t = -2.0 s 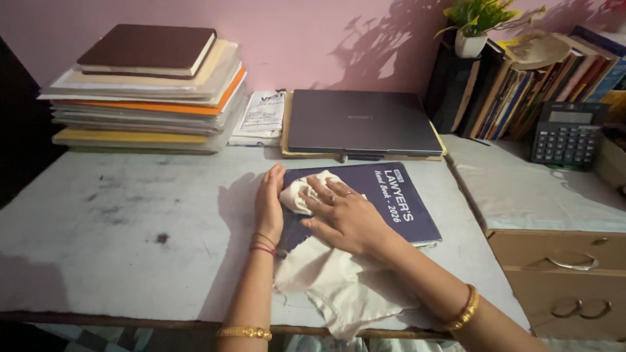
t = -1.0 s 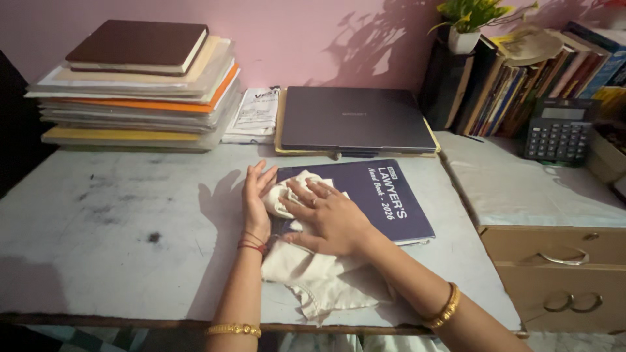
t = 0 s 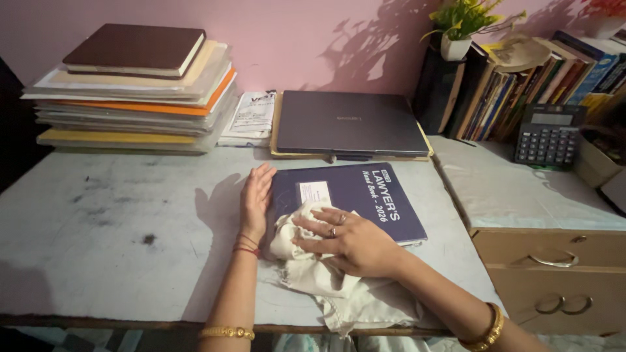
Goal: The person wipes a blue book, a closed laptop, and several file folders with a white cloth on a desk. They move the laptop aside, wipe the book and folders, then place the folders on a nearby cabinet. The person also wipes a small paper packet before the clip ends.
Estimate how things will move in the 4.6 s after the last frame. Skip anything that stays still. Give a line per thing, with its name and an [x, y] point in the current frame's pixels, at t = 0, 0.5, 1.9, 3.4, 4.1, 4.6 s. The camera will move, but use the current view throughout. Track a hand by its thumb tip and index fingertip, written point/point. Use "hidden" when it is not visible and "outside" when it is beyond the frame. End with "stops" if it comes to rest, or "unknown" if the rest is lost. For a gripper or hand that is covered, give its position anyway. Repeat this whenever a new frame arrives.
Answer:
white cloth: [318, 274] [339, 275] [335, 242] [297, 242] [322, 252] [361, 236]
left hand: [251, 173]/[267, 164] [258, 175]/[272, 166] [261, 177]/[274, 167] [264, 195]/[256, 168] [323, 175]/[303, 144] [379, 171]/[375, 147]
right hand: [327, 261]/[295, 242] [348, 262]/[325, 249] [321, 182]/[327, 162] [394, 154]/[394, 151] [408, 154]/[385, 155] [415, 156]/[389, 155]

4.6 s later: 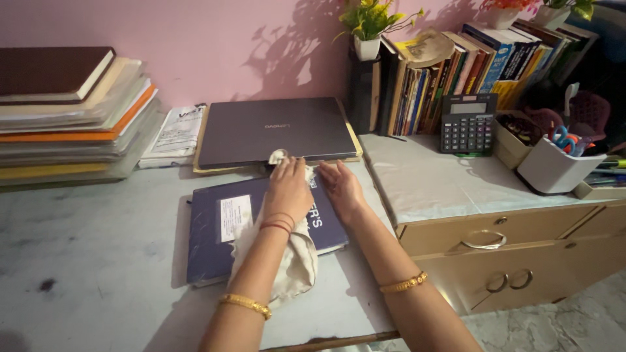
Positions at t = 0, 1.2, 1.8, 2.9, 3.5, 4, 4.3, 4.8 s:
white cloth: [293, 249] [287, 303] [239, 285] [282, 295] [276, 266] [243, 267] [217, 283] [135, 307]
blue Lawyer's handbook: [264, 225] [264, 225] [264, 225] [264, 225] [264, 225] [264, 225] [257, 225] [180, 260]
left hand: [304, 181]/[298, 158] [331, 230]/[341, 215] [327, 258]/[347, 238] [308, 219]/[303, 198] [293, 192]/[292, 176] [241, 199]/[232, 178] [206, 217]/[185, 192] [111, 248]/[90, 222]
right hand: [339, 161]/[318, 163] [342, 160]/[317, 164] [327, 164]/[308, 168] [306, 180]/[305, 170] [311, 174]/[307, 171] [301, 185]/[313, 167] [296, 183]/[313, 169] [233, 214]/[240, 194]

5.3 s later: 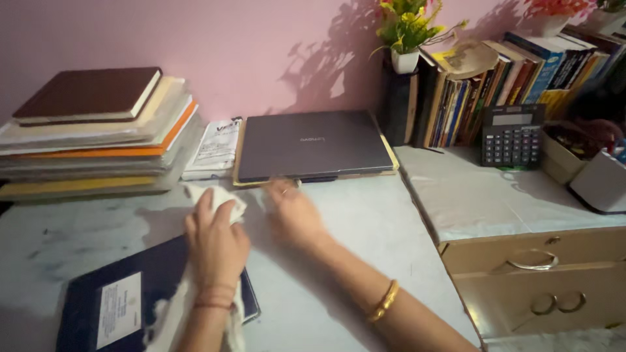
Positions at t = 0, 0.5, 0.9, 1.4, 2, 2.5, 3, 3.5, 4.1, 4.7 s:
white cloth: [188, 288] [223, 247] [223, 228] [220, 230] [225, 222] [232, 219] [229, 221] [241, 252] [161, 323] outside
gray Lenovo laptop: [313, 143] [313, 143] [313, 143] [316, 139] [312, 132] [320, 136] [324, 139] [298, 154] [188, 222] [146, 293]
left hand: [234, 225]/[234, 202] [285, 183]/[276, 166] [285, 169]/[280, 157] [293, 174]/[282, 161] [284, 162]/[290, 148] [294, 159]/[295, 156] [299, 167]/[301, 162] [257, 178]/[260, 173] [127, 290]/[133, 280] outside
right hand: [276, 218]/[269, 189] [342, 174]/[332, 157] [343, 172]/[340, 162] [337, 174]/[340, 152] [340, 164]/[341, 144] [348, 167]/[346, 143] [361, 156]/[355, 138] [329, 173]/[326, 166] [243, 243]/[239, 238] [214, 305]/[202, 298]

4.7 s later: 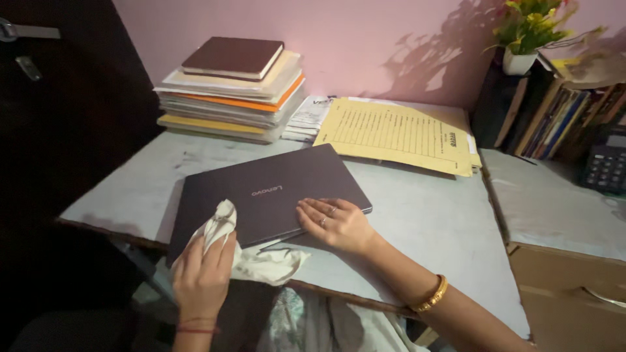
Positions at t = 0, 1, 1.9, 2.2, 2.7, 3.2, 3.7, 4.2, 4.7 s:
white cloth: [249, 256] [261, 231] [230, 289] [224, 293] [224, 298] outside outside outside outside
gray Lenovo laptop: [268, 197] [264, 201] [270, 201] [267, 203] [270, 204] [206, 228] [74, 319] outside outside
left hand: [227, 244]/[230, 233] [325, 213]/[329, 180] [206, 220]/[187, 203] [196, 227]/[183, 232] [199, 234]/[190, 243] [112, 294]/[115, 303] outside outside outside
right hand: [311, 219]/[303, 211] [347, 187]/[349, 179] [344, 189]/[347, 193] [343, 191]/[346, 195] [344, 193]/[344, 194] [302, 206]/[309, 199] [182, 262]/[186, 256] [141, 296]/[154, 283] [144, 307]/[156, 294]

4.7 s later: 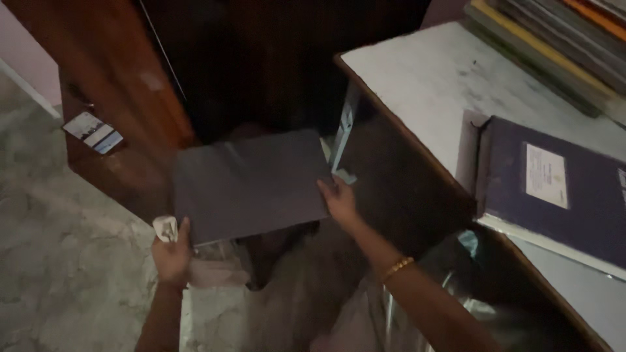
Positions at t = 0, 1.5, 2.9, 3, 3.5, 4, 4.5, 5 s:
white cloth: [203, 266] [212, 255] [533, 127] [537, 147] [538, 156] [562, 162] outside outside
blue Lawyer's handbook: [567, 191] [567, 191] [567, 191] [567, 191] [544, 193] [570, 207] outside outside
gray Lenovo laptop: [252, 184] [244, 183] [358, 188] [358, 188] [358, 188] hidden hidden hidden
left hand: [186, 222]/[186, 230] [191, 221]/[174, 220] [561, 130]/[554, 80] [564, 144]/[559, 107] [567, 179]/[551, 143] [594, 189]/[548, 150] outside outside
right hand: [319, 182]/[328, 177] [299, 176]/[309, 174] [561, 140]/[566, 128] [586, 167]/[589, 152] [575, 194]/[591, 160] [608, 217]/outside outside outside

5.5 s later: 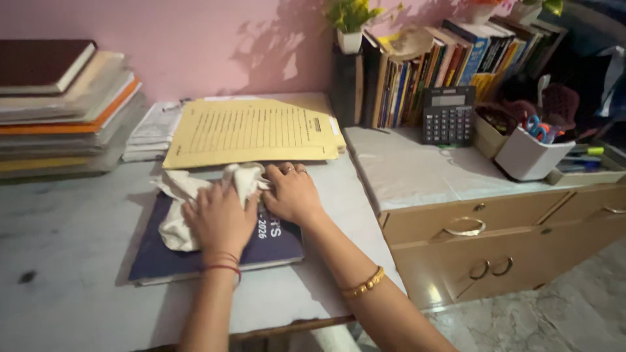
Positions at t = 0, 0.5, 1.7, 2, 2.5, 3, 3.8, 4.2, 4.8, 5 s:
white cloth: [210, 196] [222, 186] [152, 203] [142, 187] [231, 185] [362, 160] [364, 142] [217, 138] [189, 156] [160, 153]
blue Lawyer's handbook: [223, 228] [227, 227] [230, 218] [226, 202] [302, 188] [419, 166] [426, 166] stops
yellow printed file folder: [252, 132] [252, 132] [252, 132] [252, 132] [252, 132] [252, 132] [252, 132] [252, 132] [261, 131] [261, 151]
left hand: [256, 196]/[231, 183] [258, 203]/[263, 180] [166, 218]/[142, 203] [156, 197]/[135, 195] [245, 186]/[232, 165] [376, 162]/[358, 146] [363, 156]/[358, 136] [217, 145]/[171, 143] [185, 154]/[131, 166] [172, 152]/[128, 153]
right hand: [265, 193]/[270, 174] [265, 180]/[273, 172] [303, 161]/[300, 163] [277, 173]/[294, 152] [350, 152]/[354, 143] [459, 139]/[456, 141] [438, 144]/[454, 137] [303, 162]/[308, 134] [307, 159]/[298, 146] [298, 186]/[294, 169]

